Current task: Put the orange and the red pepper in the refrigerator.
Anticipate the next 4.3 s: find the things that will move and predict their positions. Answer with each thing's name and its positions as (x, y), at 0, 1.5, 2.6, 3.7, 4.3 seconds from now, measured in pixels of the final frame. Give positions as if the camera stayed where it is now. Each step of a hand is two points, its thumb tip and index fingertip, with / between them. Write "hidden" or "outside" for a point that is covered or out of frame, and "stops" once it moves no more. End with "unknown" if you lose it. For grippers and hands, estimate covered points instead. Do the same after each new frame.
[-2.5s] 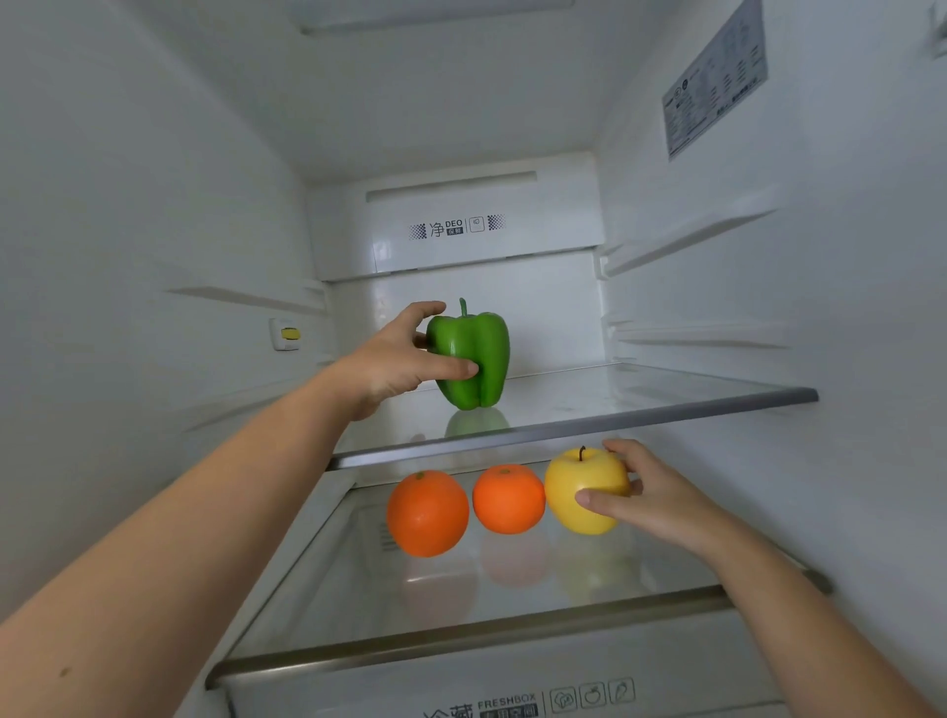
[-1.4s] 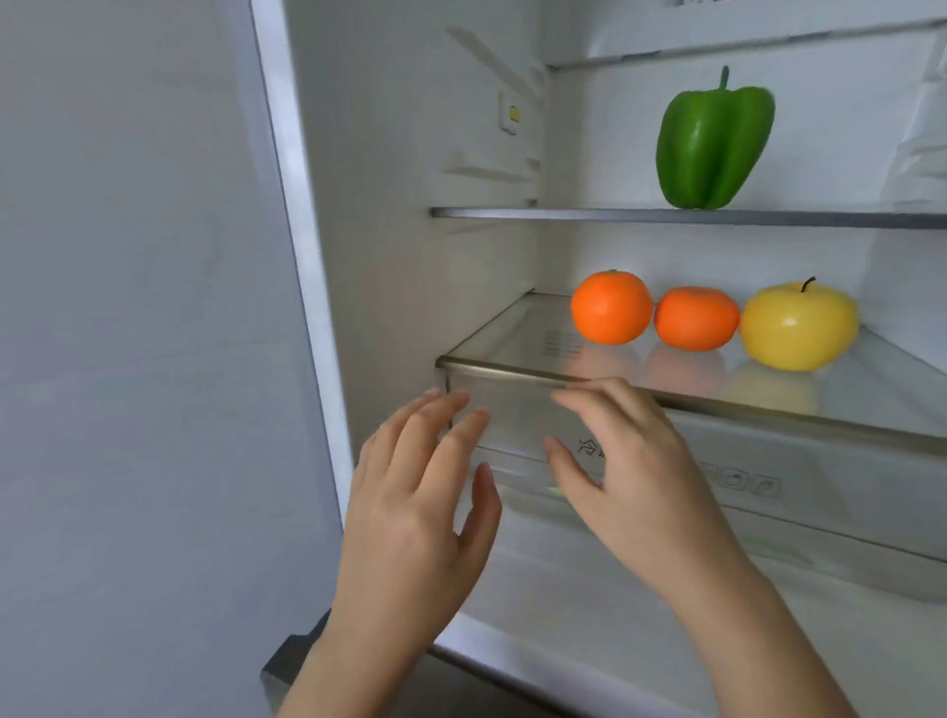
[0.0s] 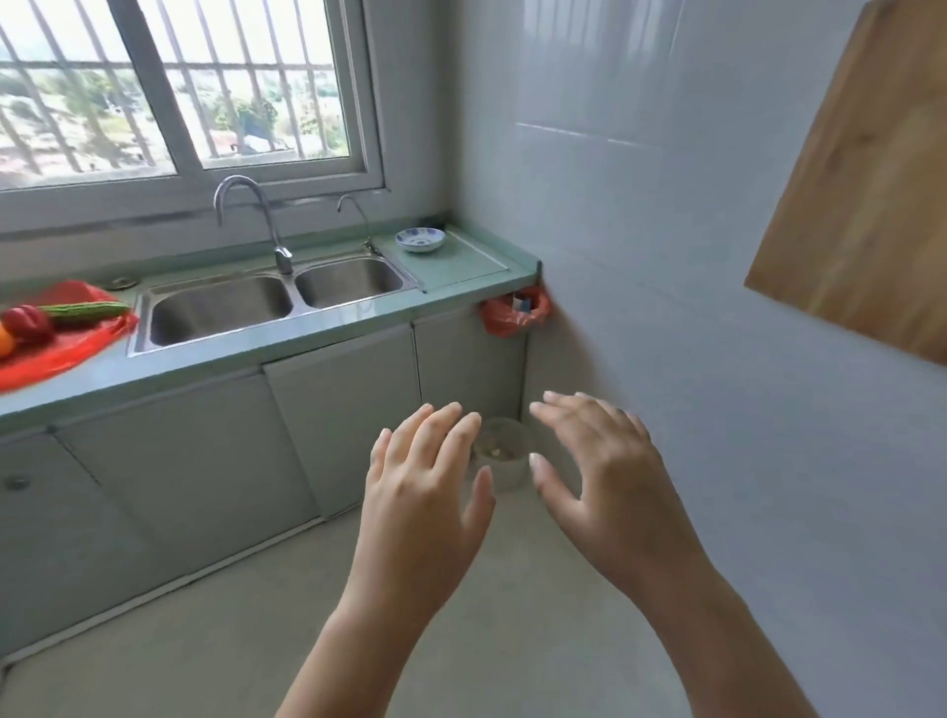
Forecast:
large orange: (4, 342) (4, 342) outside outside (25, 267)
red bell pepper: (27, 324) (27, 324) (20, 315) outside (57, 268)
left hand: (481, 469)/(471, 422) outside (13, 348)/outside outside outside/(27, 245)
right hand: (536, 452)/(532, 409) outside (5, 315)/(23, 299) outside outside/(48, 237)

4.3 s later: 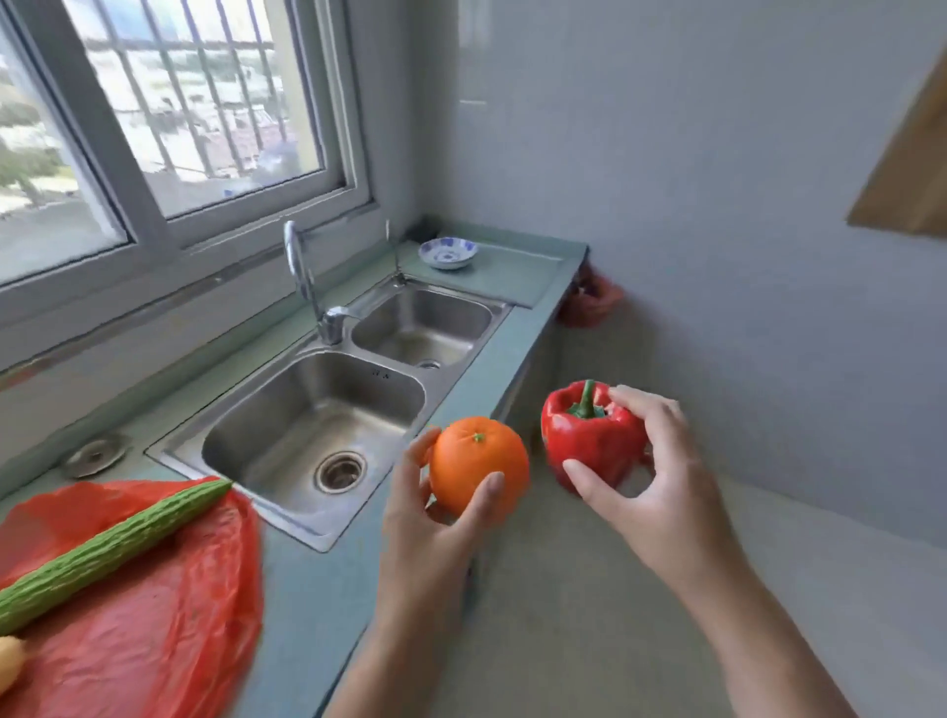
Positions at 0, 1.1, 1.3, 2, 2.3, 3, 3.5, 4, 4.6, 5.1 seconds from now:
large orange: (479, 468) outside outside outside outside outside outside outside outside outside
red bell pepper: (592, 435) outside outside outside outside hidden hidden hidden hidden hidden
left hand: (510, 490)/(455, 430) outside outside outside outside outside outside outside outside outside
right hand: (572, 464)/(599, 389) outside outside outside outside unknown

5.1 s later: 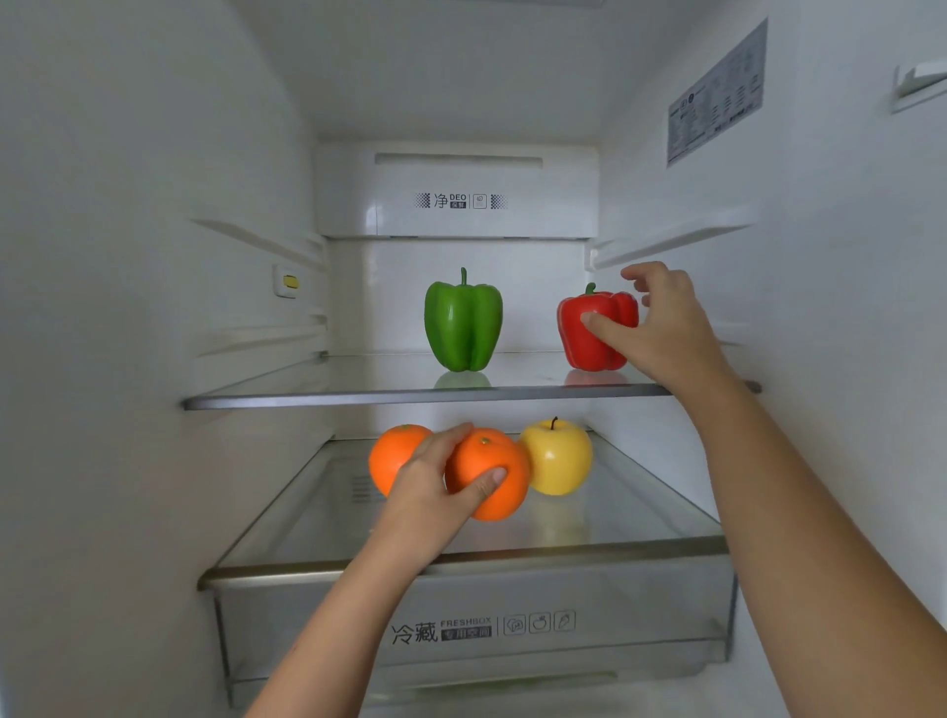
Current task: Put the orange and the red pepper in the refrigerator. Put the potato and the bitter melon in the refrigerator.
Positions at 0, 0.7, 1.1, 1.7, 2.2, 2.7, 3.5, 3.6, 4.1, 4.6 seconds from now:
left hand: (500, 467)/(474, 413) (458, 497)/(434, 453) (374, 677)/(362, 621) unknown
right hand: (584, 313)/(622, 265) (531, 530)/(538, 485) (469, 692)/(474, 634) outside unknown

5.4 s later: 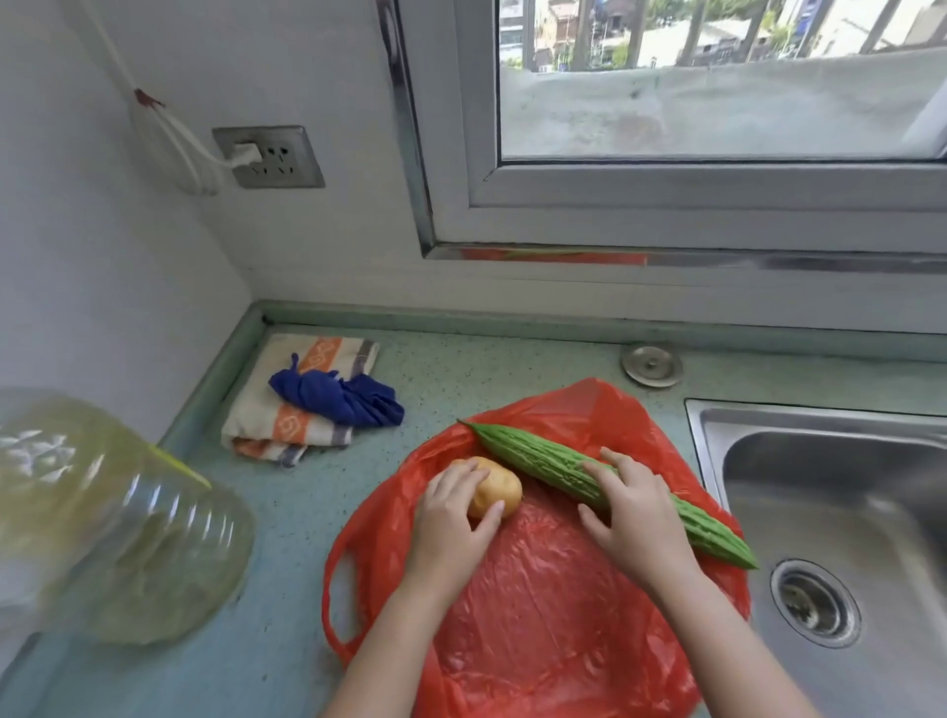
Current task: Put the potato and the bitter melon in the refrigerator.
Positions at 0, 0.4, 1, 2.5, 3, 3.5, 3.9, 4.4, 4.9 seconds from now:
left hand: (499, 503)/(488, 470) (509, 496)/(494, 444) (499, 495)/(482, 447) unknown
right hand: (584, 519)/(587, 474) (597, 523)/(591, 469) (605, 532)/(595, 471) unknown

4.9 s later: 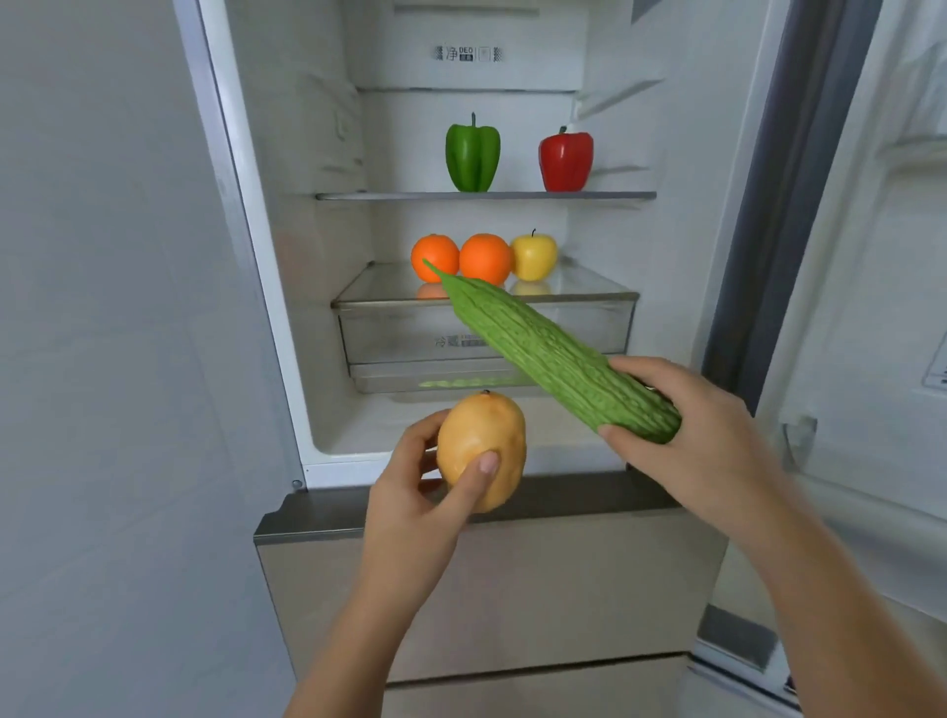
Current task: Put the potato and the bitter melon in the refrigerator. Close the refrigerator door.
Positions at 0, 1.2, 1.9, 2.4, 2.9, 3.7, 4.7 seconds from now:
potato: (481, 450) (420, 151) (430, 169) stops
green bitter melon: (558, 357) (524, 174) (512, 185) (513, 184) (503, 173) stops
left hand: (493, 463)/(469, 418) (433, 173)/(416, 118) (438, 188)/(434, 133) (440, 188)/(434, 134) (434, 164)/(421, 130) (476, 345)/(476, 327) (587, 624)/(564, 576)
right hand: (603, 428)/(600, 359) (493, 175)/(479, 137) (484, 187)/(470, 151) (482, 183)/(473, 144) (483, 160)/(478, 136) (524, 331)/(531, 317) (668, 607)/(655, 560)

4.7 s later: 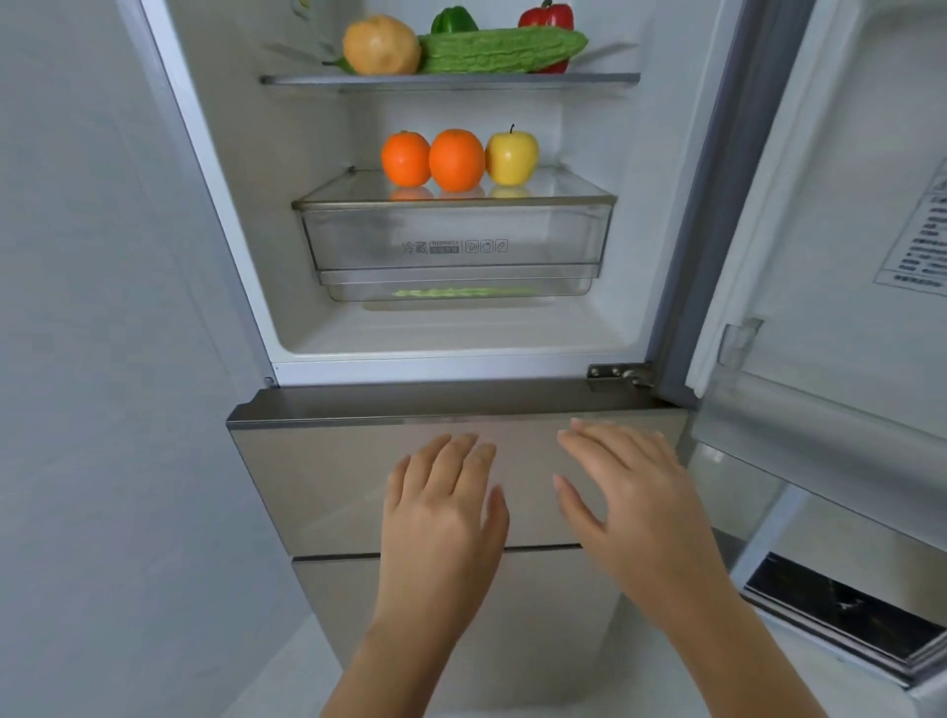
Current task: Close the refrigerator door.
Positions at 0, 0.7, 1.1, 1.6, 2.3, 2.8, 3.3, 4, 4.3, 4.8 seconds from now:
refrigerator door: (851, 266) (851, 266) (851, 266) (851, 266) outside outside outside (676, 174) (558, 193) (497, 157)
left hand: (493, 484)/(483, 449) outside outside outside unknown
right hand: (563, 470)/(568, 436) outside unknown

